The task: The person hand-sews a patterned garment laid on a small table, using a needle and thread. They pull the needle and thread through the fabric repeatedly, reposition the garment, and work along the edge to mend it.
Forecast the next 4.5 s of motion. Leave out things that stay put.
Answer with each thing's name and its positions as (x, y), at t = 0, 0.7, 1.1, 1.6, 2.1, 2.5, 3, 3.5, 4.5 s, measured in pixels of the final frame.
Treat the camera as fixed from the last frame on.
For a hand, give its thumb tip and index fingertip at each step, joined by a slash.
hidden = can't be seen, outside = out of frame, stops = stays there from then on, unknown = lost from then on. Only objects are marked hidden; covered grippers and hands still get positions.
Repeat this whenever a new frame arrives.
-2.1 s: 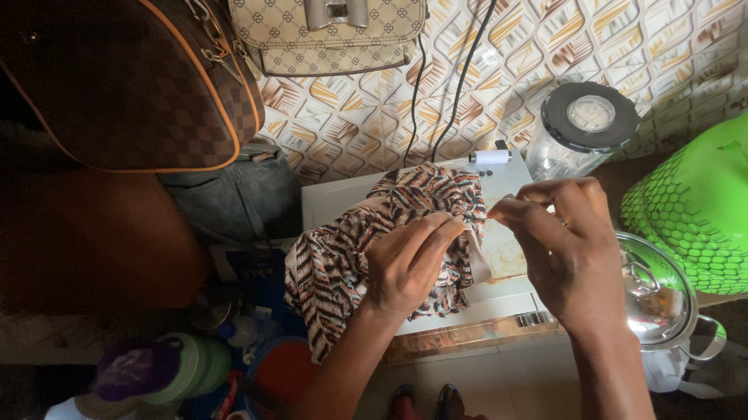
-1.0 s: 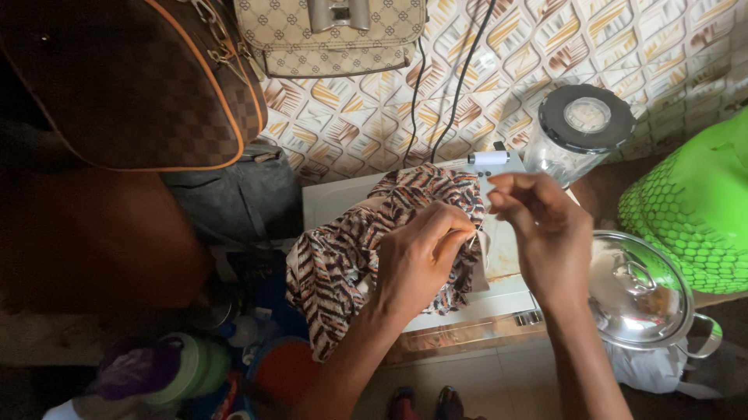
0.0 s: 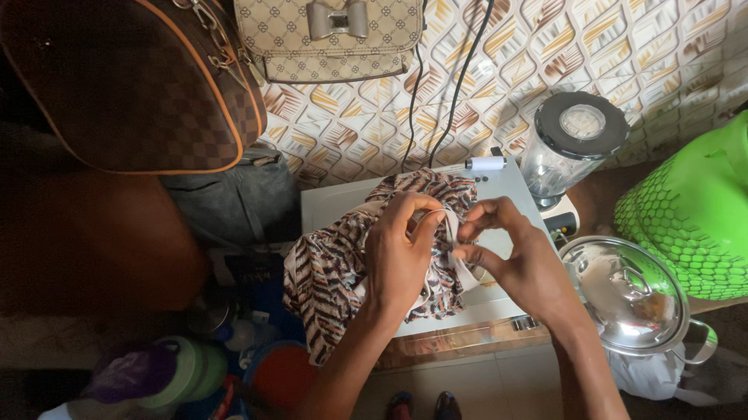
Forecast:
sewing needle with white thread: (439, 210) (458, 217) (455, 215) (507, 198) (455, 212) (452, 212) (447, 211) (493, 198) (448, 228)
left hand: (437, 215)/(432, 207) (452, 222)/(451, 221) (441, 217)/(442, 223) (429, 212)/(423, 214) (446, 215)/(438, 220) (428, 202)/(418, 208) (435, 206)/(425, 211) (427, 201)/(417, 207) (435, 211)/(428, 210)
right hand: (455, 252)/(475, 223) (469, 219)/(470, 204) (458, 236)/(456, 217) (536, 196)/(537, 200) (465, 225)/(465, 214) (512, 222)/(514, 219) (457, 219)/(459, 209) (482, 217)/(487, 202) (462, 235)/(455, 229)

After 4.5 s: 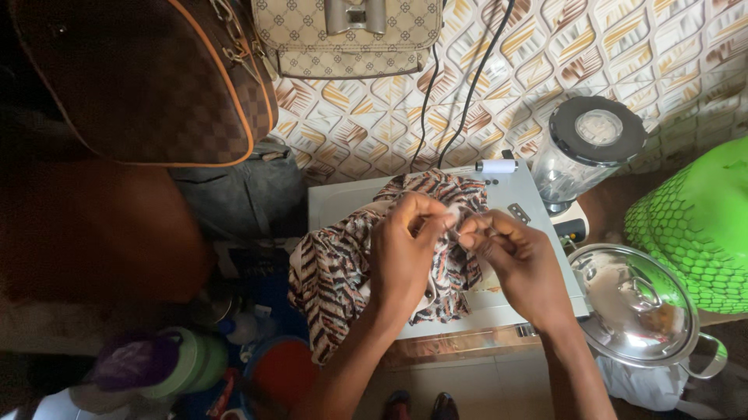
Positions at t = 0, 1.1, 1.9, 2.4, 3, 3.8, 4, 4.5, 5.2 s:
sewing needle with white thread: (458, 233) (436, 223) (465, 227) (473, 236) (484, 240) (483, 235) (481, 236) (496, 228) (483, 231)
left hand: (445, 216)/(438, 215) (441, 233)/(435, 231) (456, 237)/(447, 238) (466, 240)/(452, 243) (460, 239)/(453, 247) (459, 239)/(450, 244) (458, 241)/(449, 247) (459, 244)/(451, 248) (459, 229)/(447, 231)
right hand: (472, 241)/(464, 235) (508, 230)/(494, 238) (480, 233)/(479, 223) (484, 234)/(481, 235) (514, 236)/(502, 225) (508, 234)/(501, 226) (513, 234)/(507, 227) (510, 230)/(505, 225) (473, 261)/(493, 234)

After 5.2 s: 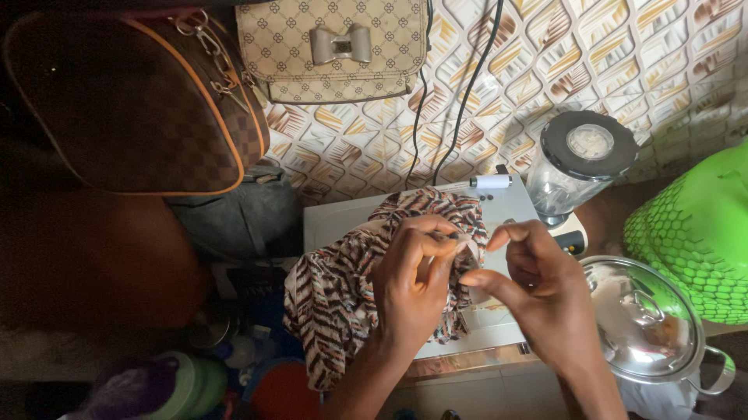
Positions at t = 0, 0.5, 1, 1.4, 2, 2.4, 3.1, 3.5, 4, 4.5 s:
sewing needle with white thread: (481, 245) (472, 248) (474, 248) (476, 247) (479, 247) (475, 240) (474, 240) (477, 236) (493, 232) (489, 231)
left hand: (456, 244)/(444, 246) (457, 239)/(444, 237) (442, 232)/(435, 231) (448, 238)/(436, 235) (451, 243)/(444, 238) (446, 244)/(442, 242) (453, 238)/(445, 242) (453, 226)/(445, 225) (460, 222)/(452, 220) (456, 222)/(449, 226)
right hand: (471, 274)/(491, 247) (480, 266)/(483, 251) (486, 292)/(481, 281) (502, 263)/(508, 273) (478, 264)/(487, 251) (488, 269)/(472, 256) (481, 269)/(475, 251) (480, 259)/(467, 253) (488, 254)/(475, 249) (488, 248)/(475, 248)

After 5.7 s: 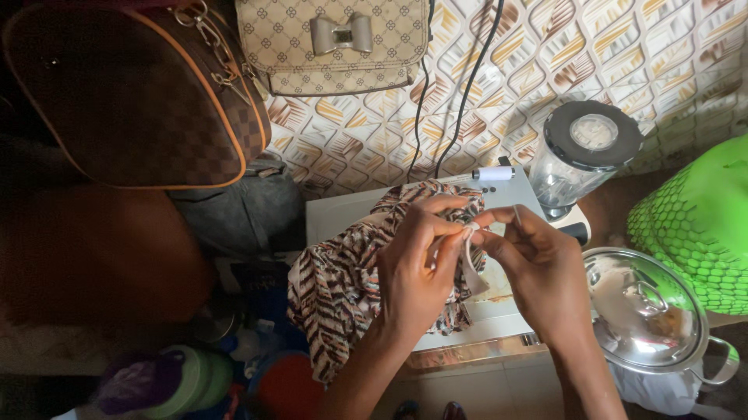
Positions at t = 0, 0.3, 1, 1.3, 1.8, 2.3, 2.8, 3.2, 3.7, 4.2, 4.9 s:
patterned garment with pale trim: (374, 266) (373, 267) (380, 265) (383, 265) (387, 266) (392, 266) (389, 264) (388, 265) (386, 264) (391, 262) (401, 252)
sewing needle with white thread: (517, 216) (510, 218) (525, 229) (521, 225) (522, 225) (521, 222) (512, 223) (510, 228) (521, 222) (523, 226) (525, 230)
left hand: (460, 232)/(452, 227) (462, 221)/(450, 219) (470, 228)/(465, 228) (469, 233)/(467, 222) (464, 233)/(471, 239) (470, 248)/(468, 235) (470, 250)/(468, 236) (481, 246)/(480, 236) (475, 231)/(477, 224) (452, 227)/(443, 224) (469, 234)/(472, 225)
right hand: (479, 240)/(479, 225) (476, 237)/(476, 218) (494, 244)/(491, 244) (494, 246)/(492, 242) (497, 244)/(492, 240) (501, 240)/(496, 240) (482, 246)/(483, 241) (494, 244)/(490, 241) (507, 245)/(488, 254) (567, 204)/(545, 210) (534, 223)/(522, 215)

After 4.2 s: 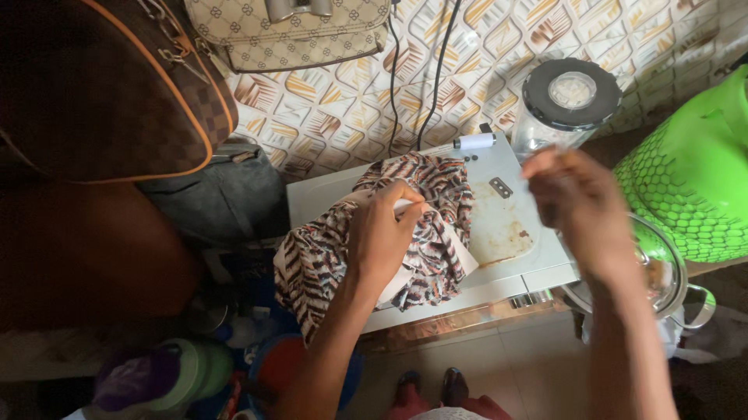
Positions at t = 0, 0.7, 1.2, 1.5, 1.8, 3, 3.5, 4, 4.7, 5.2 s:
patterned garment with pale trim: (367, 243) (378, 233) (379, 229) (377, 233) (376, 236) (373, 239) (370, 238) (370, 236) (374, 233) (373, 231)
sewing needle with white thread: (499, 195) (504, 199) (510, 217) (513, 228) stops
metal razor blade: (500, 187) (500, 187) (500, 187) (500, 187) (496, 187) (494, 182) (459, 213) (449, 221) (455, 205) (445, 210)
left hand: (426, 202)/(418, 200) (446, 209)/(448, 199) (451, 208)/(452, 201) (450, 211)/(451, 203) (449, 212)/(450, 204) (435, 207)/(427, 208) (433, 205)/(426, 204) (436, 201)/(432, 202) (443, 190)/(439, 189) (438, 186)/(436, 187)
right hand: (539, 169)/(518, 177) (512, 192)/(500, 186) (467, 197)/(469, 188) (499, 192)/(497, 184) (516, 197)/(511, 189) (494, 185)/(495, 183) (469, 214)/(453, 224) (456, 215)/(445, 228) (468, 205)/(455, 213) (461, 206)/(440, 211)

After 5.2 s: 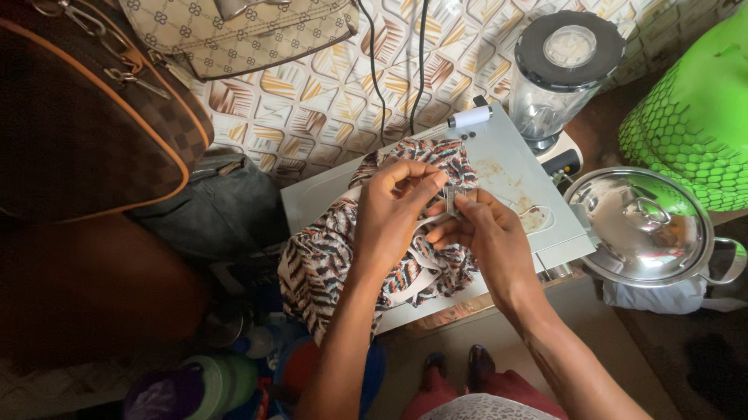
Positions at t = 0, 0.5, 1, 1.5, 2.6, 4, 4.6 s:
patterned garment with pale trim: (374, 234) (374, 234) (373, 234) (373, 236) (383, 250) (383, 250) (389, 237)
metal razor blade: (451, 201) (451, 200) (455, 197) (447, 209) (508, 162) stops
left hand: (441, 178)/(439, 179) (444, 179)/(443, 180) (445, 182)/(441, 184) (451, 184)/(451, 183) (479, 159)/(477, 157) (449, 193)/(436, 195) (471, 224)/(471, 219)
right hand: (468, 197)/(446, 204) (466, 194)/(448, 208) (470, 191)/(451, 203) (460, 198)/(444, 210) (519, 165)/(521, 158) (489, 224)/(486, 215) (501, 231)/(515, 213)

